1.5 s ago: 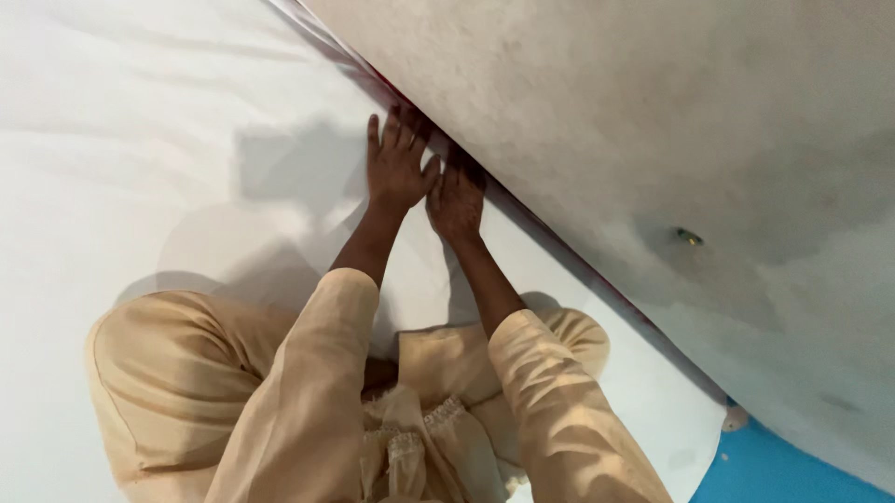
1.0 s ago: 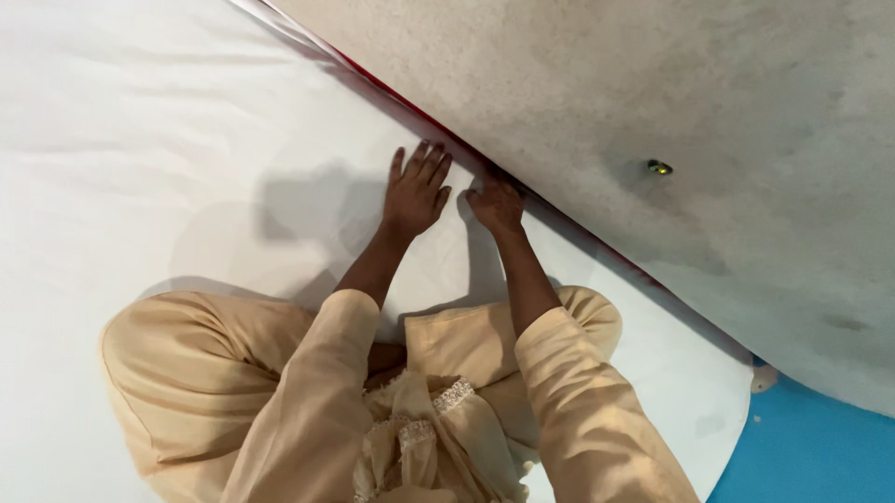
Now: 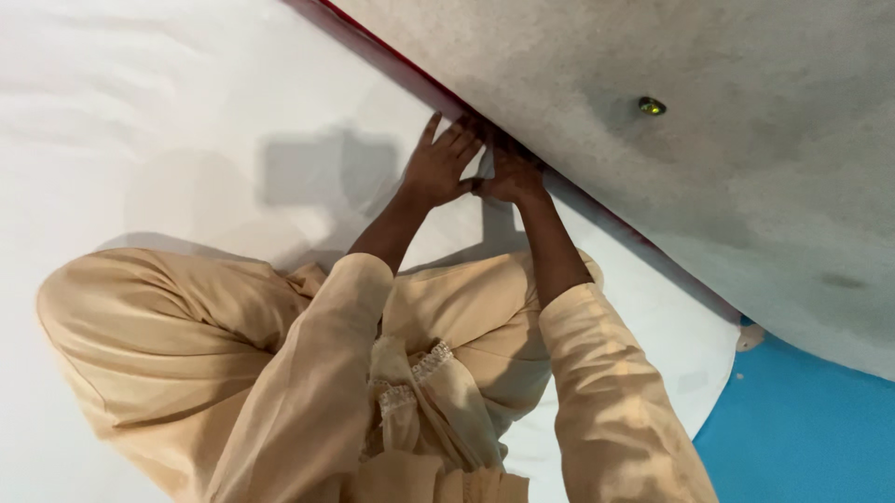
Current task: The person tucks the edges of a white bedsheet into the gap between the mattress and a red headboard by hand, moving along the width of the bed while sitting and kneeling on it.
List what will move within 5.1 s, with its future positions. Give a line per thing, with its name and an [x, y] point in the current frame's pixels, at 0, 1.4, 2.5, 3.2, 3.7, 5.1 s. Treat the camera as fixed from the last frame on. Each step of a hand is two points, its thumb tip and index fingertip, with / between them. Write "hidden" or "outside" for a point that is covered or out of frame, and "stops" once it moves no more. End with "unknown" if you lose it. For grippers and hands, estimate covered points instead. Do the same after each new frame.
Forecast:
white bedsheet: [238, 175] [204, 126] [113, 156] [137, 196] [162, 189] [165, 170]
left hand: [475, 186]/[478, 138] [420, 94]/[401, 62] [424, 155]/[405, 102] [425, 162]/[415, 106] [429, 162]/[411, 118] [425, 151]/[410, 125]
right hand: [472, 180]/[496, 122] [429, 161]/[447, 98] [422, 102]/[439, 87] [432, 135]/[445, 92] [391, 73]/[387, 9] [408, 57]/[406, 16]

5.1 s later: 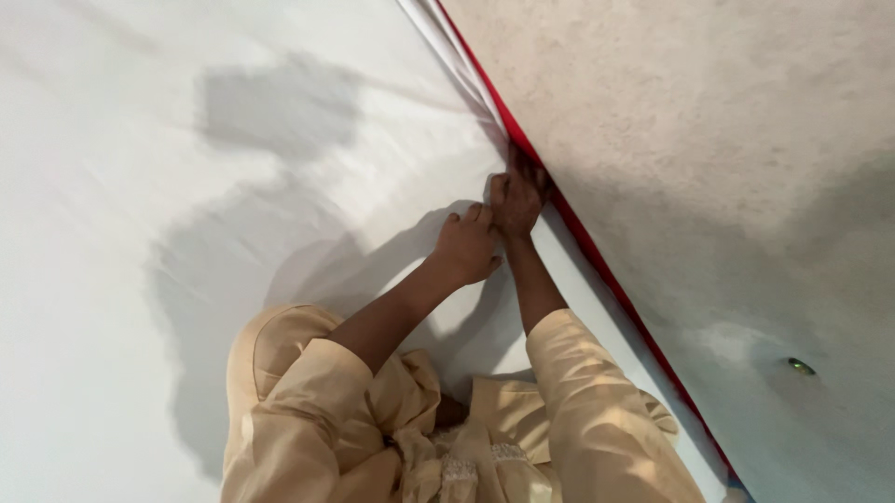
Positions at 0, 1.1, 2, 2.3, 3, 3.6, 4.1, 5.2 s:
white bedsheet: [259, 217] [305, 185] [282, 174] [269, 173] [283, 174] [318, 190] [337, 204] [274, 172]
left hand: [498, 264]/[489, 235] [513, 186]/[505, 135] [527, 200]/[523, 157] [522, 206]/[514, 165] [523, 232]/[524, 195] [543, 284]/[556, 249] [540, 288]/[556, 238] [511, 259]/[523, 185]
right hand: [503, 175]/[513, 144] [493, 247]/[521, 197] [508, 231]/[527, 194] [503, 236]/[526, 200] [506, 242]/[529, 208] [535, 278]/[559, 238] [529, 272]/[551, 235] [486, 268]/[530, 210]

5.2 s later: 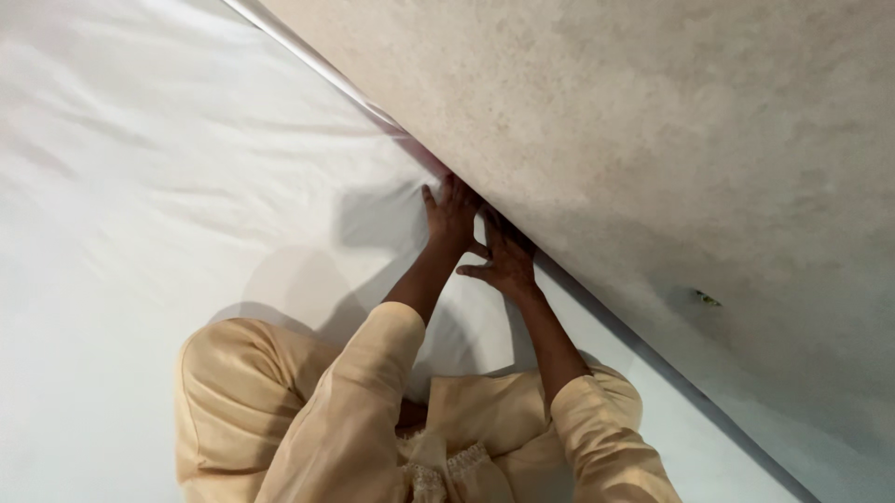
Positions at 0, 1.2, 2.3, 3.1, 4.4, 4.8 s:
white bedsheet: [231, 224] [256, 225] [309, 237] [266, 243] [272, 242] [254, 249]
left hand: [482, 261]/[478, 186] [498, 268]/[505, 227] [515, 250]/[523, 213] [495, 221]/[485, 179] [483, 231]/[482, 196] [470, 237]/[462, 196]
right hand: [456, 274]/[488, 208] [500, 268]/[518, 225] [508, 263]/[531, 222] [480, 239]/[498, 198] [472, 256]/[490, 202] [460, 262]/[482, 206]

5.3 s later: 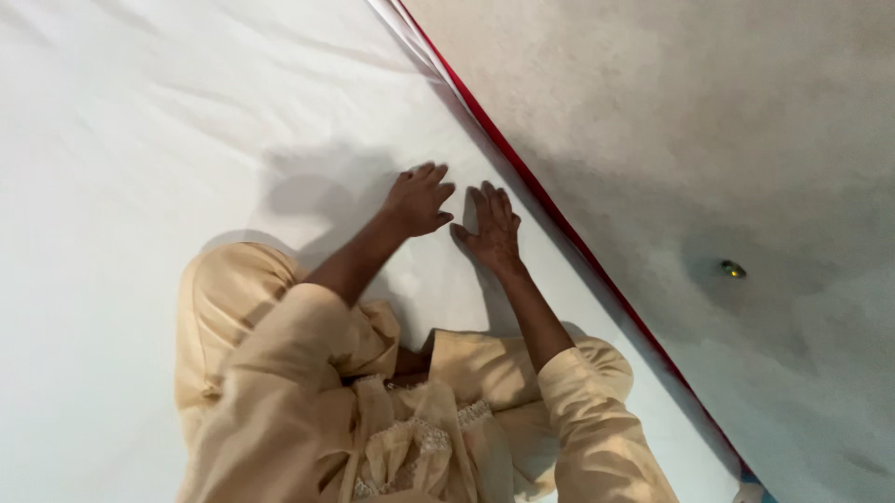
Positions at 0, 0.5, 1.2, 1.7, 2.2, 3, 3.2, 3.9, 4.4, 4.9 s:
white bedsheet: [259, 203] [241, 221] [251, 219] [238, 188] [243, 194] [252, 207] [252, 207] [247, 156] [253, 142] [245, 133]
left hand: [449, 219]/[452, 187] [411, 99]/[409, 94] [392, 91]/[408, 91] [384, 89]/[400, 90] [454, 155]/[442, 134] [437, 155]/[431, 131] [408, 114]/[407, 82] [420, 89]/[414, 66] [437, 101]/[432, 69] [437, 113]/[440, 86]
right hand: [453, 230]/[473, 189] [418, 105]/[413, 90] [419, 21]/[430, 19] outside unknown

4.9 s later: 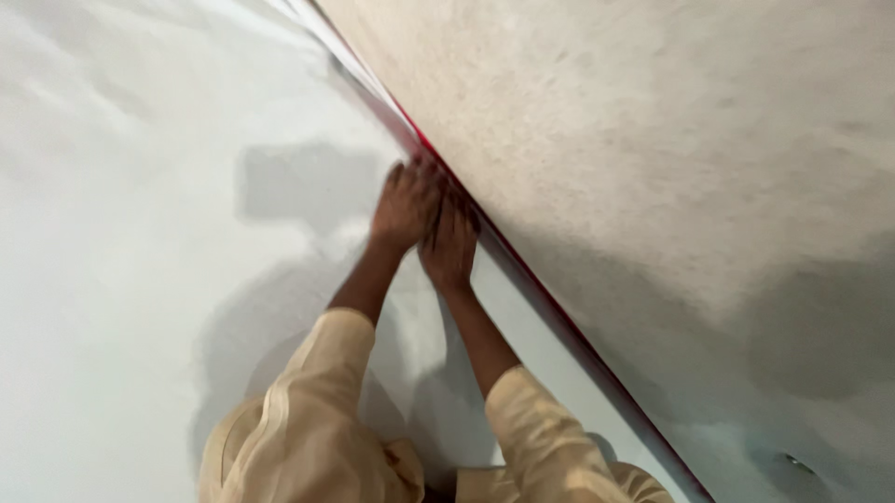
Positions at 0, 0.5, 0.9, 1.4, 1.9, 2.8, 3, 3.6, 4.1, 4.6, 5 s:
white bedsheet: [231, 238] [237, 239] [218, 248] [216, 264] [240, 243] [237, 250] [234, 246] [237, 247] [242, 255] stops
left hand: [440, 199]/[444, 171] [453, 209]/[443, 177] [450, 216]/[445, 186] [457, 245]/[455, 214] [470, 222]/[465, 194] [452, 199]/[449, 174] [450, 196]/[438, 160] [442, 178]/[433, 145] [456, 221]/[448, 183] [466, 217]/[457, 180] [463, 243]/[465, 213]
right hand: [426, 216]/[446, 186] [447, 223]/[463, 199] [446, 241]/[464, 212] [459, 261]/[479, 230] [465, 240]/[475, 217] [443, 218]/[455, 188] [445, 222]/[457, 192] [425, 205]/[444, 162] [451, 246]/[480, 207] [455, 236]/[467, 207] [458, 258]/[491, 232]

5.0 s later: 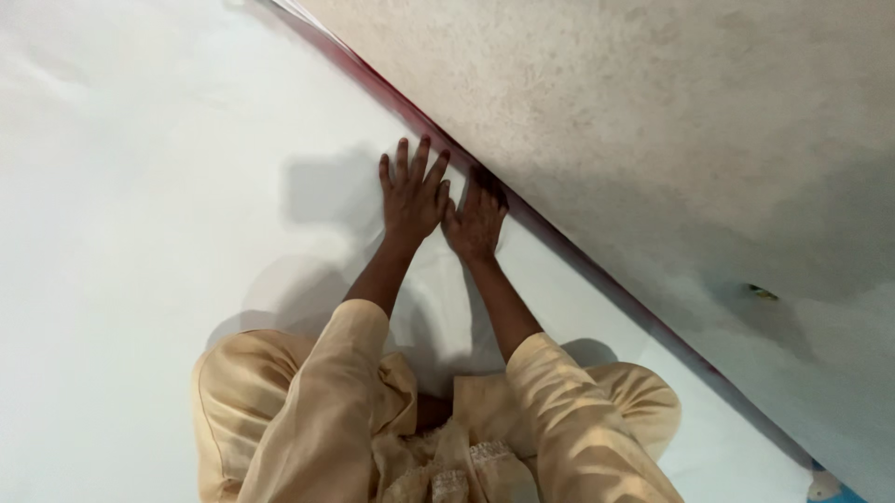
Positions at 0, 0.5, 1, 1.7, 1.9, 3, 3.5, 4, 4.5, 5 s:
white bedsheet: [231, 224] [245, 221] [227, 231] [181, 219] [126, 208] [113, 231] [193, 233] [215, 215] [189, 209] [194, 203]
left hand: [447, 182]/[444, 150] [464, 171]/[448, 137] [457, 226]/[444, 191] [462, 239]/[449, 202] [470, 255]/[455, 217] [483, 269]/[468, 227] [479, 237]/[472, 198] [468, 161]/[454, 136] [430, 125]/[414, 88] [435, 129]/[430, 101]
right hand: [447, 199]/[477, 167] [462, 189]/[464, 174] [465, 225]/[504, 198] [480, 222]/[499, 197] [472, 220]/[495, 190] [470, 219]/[491, 179] [473, 211]/[511, 169] [453, 217]/[496, 157] [422, 176]/[439, 124] [417, 169]/[437, 111]

